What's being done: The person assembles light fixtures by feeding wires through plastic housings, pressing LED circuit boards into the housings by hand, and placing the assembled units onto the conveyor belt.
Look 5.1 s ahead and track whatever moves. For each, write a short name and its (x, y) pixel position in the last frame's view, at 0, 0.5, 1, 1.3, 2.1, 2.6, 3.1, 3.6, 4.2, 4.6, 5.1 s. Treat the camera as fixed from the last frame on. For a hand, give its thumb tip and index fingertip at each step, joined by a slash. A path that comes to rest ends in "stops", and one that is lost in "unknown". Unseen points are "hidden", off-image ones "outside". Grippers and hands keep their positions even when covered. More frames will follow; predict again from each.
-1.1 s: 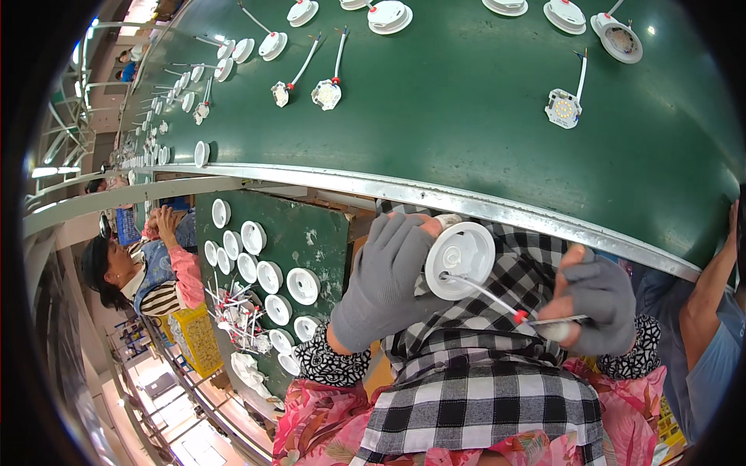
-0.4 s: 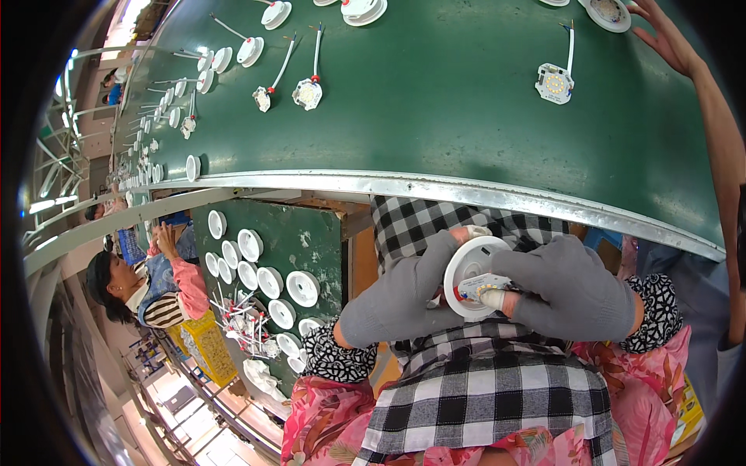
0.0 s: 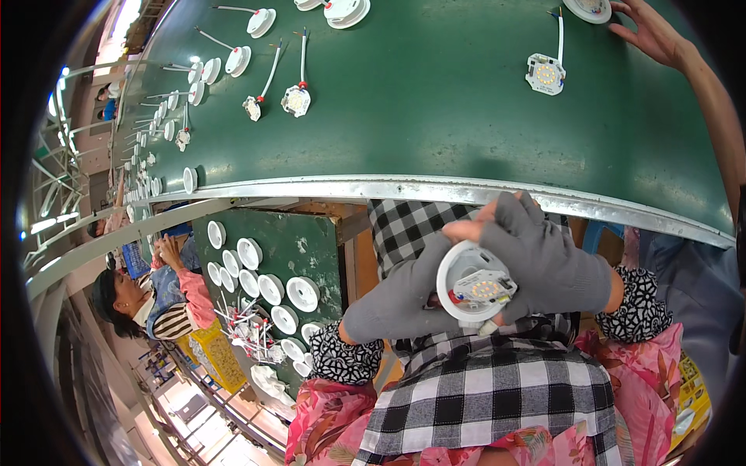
round white plastic housing: (473, 280) (473, 282) (472, 292) (473, 290) (515, 321) (514, 345) (516, 337) (515, 344) (516, 322) (490, 275) (483, 293)
LED circuit board with white wire: (483, 288) (486, 289) (479, 295) (482, 294) (482, 327) (491, 346) (493, 340) (499, 350) (482, 320) (499, 281) (487, 297)
left hand: (464, 317)/(457, 228) (460, 314)/(466, 249) (441, 295)/(460, 276) (443, 298)/(461, 278) (444, 317)/(456, 334) (466, 310)/(451, 347) (452, 305)/(446, 345) (471, 335)/(469, 369) (458, 321)/(443, 312) (494, 324)/(473, 247) (466, 288)/(481, 255)
right hand: (496, 311)/(459, 224) (501, 321)/(458, 246) (499, 322)/(464, 254) (502, 323)/(466, 249) (510, 359)/(496, 305) (510, 377)/(500, 330) (519, 373)/(498, 327) (526, 372)/(499, 336) (509, 360)/(504, 306) (467, 316)/(489, 237) (522, 300)/(493, 301)

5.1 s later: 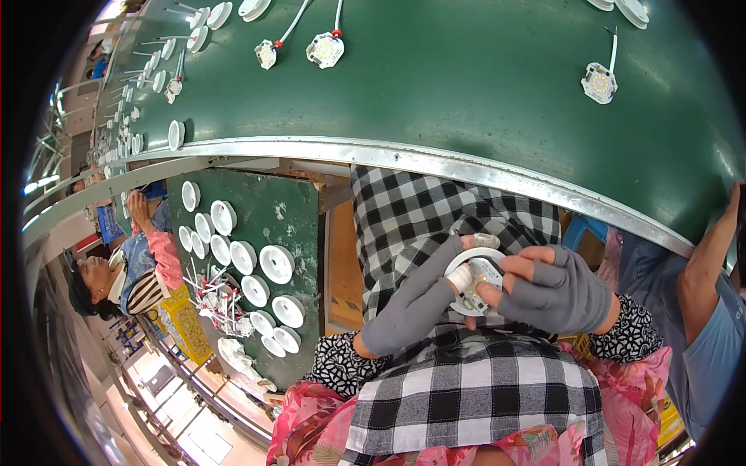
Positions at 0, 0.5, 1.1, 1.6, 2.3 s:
left hand: (459, 273)/(475, 239) (469, 310)/(476, 252) (470, 293)/(479, 250) (460, 273)/(473, 236) (482, 300)/(479, 243)
right hand: (514, 291)/(487, 289) (511, 296)/(487, 296) (523, 287)/(493, 296) (505, 292)/(497, 252) (479, 268)/(472, 262)

